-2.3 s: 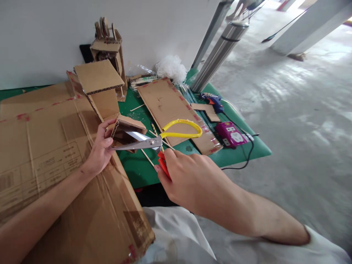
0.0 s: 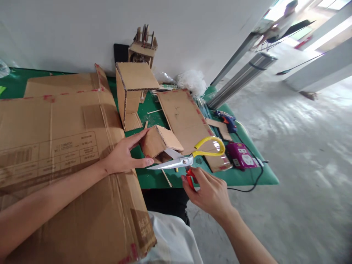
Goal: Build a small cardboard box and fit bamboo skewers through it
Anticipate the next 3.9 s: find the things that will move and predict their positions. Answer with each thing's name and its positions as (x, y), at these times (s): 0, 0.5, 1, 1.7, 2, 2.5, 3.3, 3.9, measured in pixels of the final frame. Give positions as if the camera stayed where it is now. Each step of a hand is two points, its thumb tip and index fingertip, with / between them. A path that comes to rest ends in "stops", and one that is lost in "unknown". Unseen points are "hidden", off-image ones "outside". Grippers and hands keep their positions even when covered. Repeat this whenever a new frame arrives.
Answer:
scissors with red and yellow handles: (188, 160) (189, 161) (187, 161) (187, 173) (203, 171) (218, 150) (207, 152) (206, 152)
small cardboard box: (160, 143) (161, 144) (161, 144) (158, 143) (149, 137) (151, 150) (153, 156) (153, 155)
left hand: (152, 165)/(152, 128) (151, 165)/(152, 128) (151, 165)/(153, 129) (149, 160)/(149, 126) (145, 154)/(144, 121) (145, 163)/(153, 136) (141, 167)/(155, 141) (141, 167)/(156, 141)
right hand: (187, 175)/(188, 176) (189, 177)/(189, 177) (188, 179)/(190, 182) (189, 195)/(196, 202) (201, 191)/(203, 194) (212, 166)/(217, 166) (221, 166)/(234, 165) (221, 164)/(236, 165)

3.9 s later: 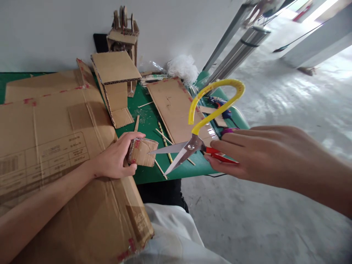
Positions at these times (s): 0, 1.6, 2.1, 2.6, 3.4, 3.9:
scissors with red and yellow handles: (195, 143) (204, 125) (201, 125) (199, 130) (194, 140) (194, 140)
right hand: (209, 154)/(225, 153) (207, 138)/(219, 139) (204, 139)/(218, 139) unknown

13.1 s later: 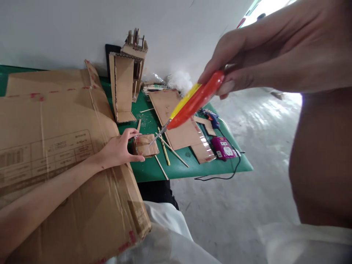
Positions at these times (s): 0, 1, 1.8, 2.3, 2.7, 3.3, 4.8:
scissors with red and yellow handles: hidden hidden (163, 122) (180, 109) (193, 100) (171, 117) (174, 108)
left hand: (145, 160)/(138, 133) (145, 159)/(135, 119) (145, 159)/(137, 121) (144, 159)/(138, 123) (143, 164)/(143, 135) (136, 133)/(136, 130) (131, 168)/(112, 176)

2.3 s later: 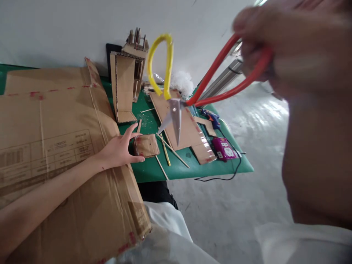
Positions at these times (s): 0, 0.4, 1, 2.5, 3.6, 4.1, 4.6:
scissors with red and yellow handles: (183, 110) (195, 100) (173, 118) (177, 108) (164, 111) (159, 115) (157, 117)
left hand: (145, 159)/(139, 123) (144, 164)/(143, 136) (137, 133)/(137, 131) (132, 169)/(113, 176) unknown

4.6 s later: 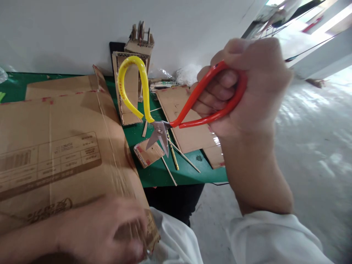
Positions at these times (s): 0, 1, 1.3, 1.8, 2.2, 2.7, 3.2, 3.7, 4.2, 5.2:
scissors with red and yellow handles: (161, 127) (156, 133) (155, 133) (154, 134) (154, 134) (154, 134) (153, 134) (145, 141) (135, 146) (140, 145)
left hand: (138, 259)/(145, 243) (152, 167)/(150, 147) (152, 167)/(150, 148) (152, 167)/(150, 148) (152, 168)/(149, 148) (152, 167)/(150, 149) (152, 167)/(149, 149) (151, 167)/(150, 150) (152, 167)/(148, 147) (150, 166)/(146, 145)
right hand: (206, 71)/(237, 83) (218, 64)/(234, 88) (217, 63)/(231, 90) (215, 64)/(228, 94) (214, 67)/(234, 90) (207, 59)/(231, 93) (202, 66)/(223, 96) (179, 77)/(218, 106) (146, 91)/(195, 114) (178, 81)/(180, 109)

